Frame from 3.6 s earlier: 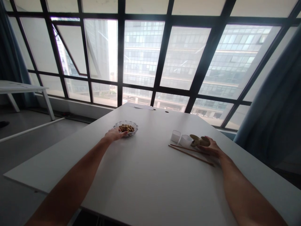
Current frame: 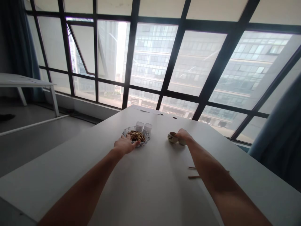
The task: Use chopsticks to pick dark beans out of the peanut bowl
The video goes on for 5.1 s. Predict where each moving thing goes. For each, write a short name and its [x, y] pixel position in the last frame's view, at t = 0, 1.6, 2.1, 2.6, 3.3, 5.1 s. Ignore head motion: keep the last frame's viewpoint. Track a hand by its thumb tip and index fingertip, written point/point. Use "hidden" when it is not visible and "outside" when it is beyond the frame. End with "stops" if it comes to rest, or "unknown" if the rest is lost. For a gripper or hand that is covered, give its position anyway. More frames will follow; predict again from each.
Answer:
green ceramic cup: [182, 141] [160, 131] stops
green ceramic cup: [173, 137] [151, 129] stops
pair of wooden chopsticks: [198, 173] [203, 177] [149, 129] [130, 130] [138, 131] [138, 131]
left hand: [140, 140]/[129, 137] [141, 141]/[131, 139] [122, 129]/[118, 134] [116, 128]/[113, 135] unknown
right hand: [172, 135]/[177, 133] [211, 183]/[211, 184] [154, 135]/[156, 139] [137, 131]/[137, 133] unknown

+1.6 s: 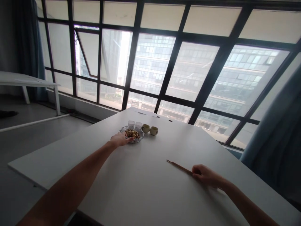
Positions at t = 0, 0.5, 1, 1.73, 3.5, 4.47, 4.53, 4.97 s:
glass bowl of peanuts and beans: [132, 134] [131, 135] [131, 135] [131, 135] [131, 135] [130, 136] [131, 136] [140, 140]
pair of wooden chopsticks: [187, 171] [143, 127] [127, 128] [168, 147] stops
left hand: [134, 137]/[126, 136] [119, 126]/[115, 131] [114, 125]/[110, 131] unknown
right hand: [193, 175]/[193, 176] [146, 132]/[148, 136] [132, 129]/[132, 130] unknown

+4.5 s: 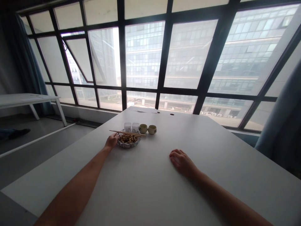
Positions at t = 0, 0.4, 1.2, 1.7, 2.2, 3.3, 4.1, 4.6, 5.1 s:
glass bowl of peanuts and beans: [128, 139] [138, 143] [167, 154] [168, 157] stops
green ceramic cup: [152, 130] [152, 130] [152, 130] [152, 130] [159, 134] [184, 148] [186, 146] stops
green ceramic cup: [143, 129] [143, 129] [143, 129] [143, 129] [150, 131] [173, 142] stops
small clear plastic container: [127, 127] [127, 127] [128, 127] [130, 126] [135, 128] [155, 138] stops
small clear plastic container: [135, 127] [135, 127] [135, 127] [136, 127] [143, 129] [163, 138] stops
pair of wooden chopsticks: [127, 132] [127, 132] [127, 132] [127, 132] [127, 132] [127, 132] [127, 132] [169, 149] [169, 151]
left hand: [118, 135]/[120, 135] [127, 137]/[130, 138] [131, 130]/[129, 131] [136, 128]/[135, 126] [143, 129]/[142, 130] [165, 138]/[162, 143] [153, 144]/[154, 145] [155, 146]/[156, 148] [156, 148]/[154, 149]
right hand: [172, 158]/[170, 159] [174, 155]/[170, 153] [196, 144]/[188, 145] [158, 127]/[156, 125] [153, 131]/[153, 133] [174, 141]/[177, 146] [188, 150]/[184, 152] [186, 153]/[183, 150] [186, 154]/[183, 155]

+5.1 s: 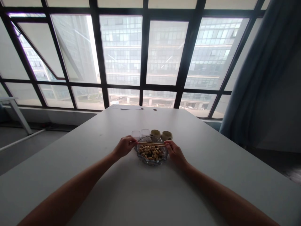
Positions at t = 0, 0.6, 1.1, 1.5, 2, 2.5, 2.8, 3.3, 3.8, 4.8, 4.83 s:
pair of wooden chopsticks: [152, 144] [154, 137] [166, 145] [170, 144] [178, 144] [175, 156] [175, 155] [180, 148] [178, 151] [177, 146] [178, 146]
left hand: [138, 142]/[137, 144] [140, 139]/[136, 142] [146, 160]/[141, 152] [139, 144]/[138, 142] [135, 137]/[134, 132] [134, 139]/[133, 131] [134, 141]/[134, 132] [134, 140]/[132, 132] [133, 139]/[133, 135] [133, 141]/[133, 142] [133, 141]/[133, 143]
right hand: [166, 143]/[164, 145] [170, 133]/[168, 134] [168, 135]/[167, 145] [174, 135]/[169, 143] [179, 136]/[173, 145] [166, 148]/[166, 154] [165, 148]/[170, 157] [175, 139]/[173, 147] [169, 143]/[171, 151] [177, 138]/[174, 145] [177, 138]/[174, 145]

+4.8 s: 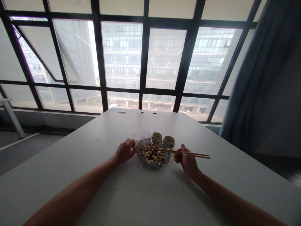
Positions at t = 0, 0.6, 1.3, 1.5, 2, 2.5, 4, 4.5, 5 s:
pair of wooden chopsticks: [182, 153] [182, 153] [185, 152] [183, 161] [182, 172] [186, 153] [185, 152] [184, 163] [190, 153]
left hand: [134, 147]/[134, 149] [134, 153]/[133, 156] [134, 153]/[133, 155] [134, 153]/[133, 155] [135, 153]/[134, 155] [134, 153]/[133, 155] [136, 150]/[136, 154] [136, 150]/[137, 153] [136, 150]/[135, 155]
right hand: [182, 144]/[178, 151] [183, 144]/[179, 152] [185, 144]/[180, 151] [179, 153]/[176, 159] [174, 169]/[172, 170] [188, 142]/[181, 149] [186, 142]/[181, 150] [175, 159]/[175, 163] [186, 145]/[182, 152]

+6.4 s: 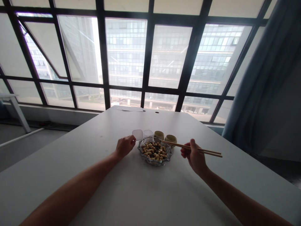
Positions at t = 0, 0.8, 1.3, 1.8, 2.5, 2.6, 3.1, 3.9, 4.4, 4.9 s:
pair of wooden chopsticks: [190, 148] [191, 149] [178, 140] [157, 135] [184, 147] [181, 148] [185, 145] [183, 146] [180, 148] [182, 146]
left hand: [134, 141]/[135, 141] [135, 140]/[135, 139] [136, 140]/[136, 139] [136, 140]/[135, 139] [135, 144]/[136, 144] [136, 147]/[137, 146] [136, 148]/[136, 148] stops
right hand: [192, 139]/[186, 146] [190, 139]/[185, 146] [177, 131]/[173, 138] [151, 129]/[152, 136] [176, 139]/[176, 149] [172, 142]/[174, 151] [177, 138]/[177, 147] [178, 137]/[177, 148] [172, 142]/[175, 151] [176, 139]/[176, 148]

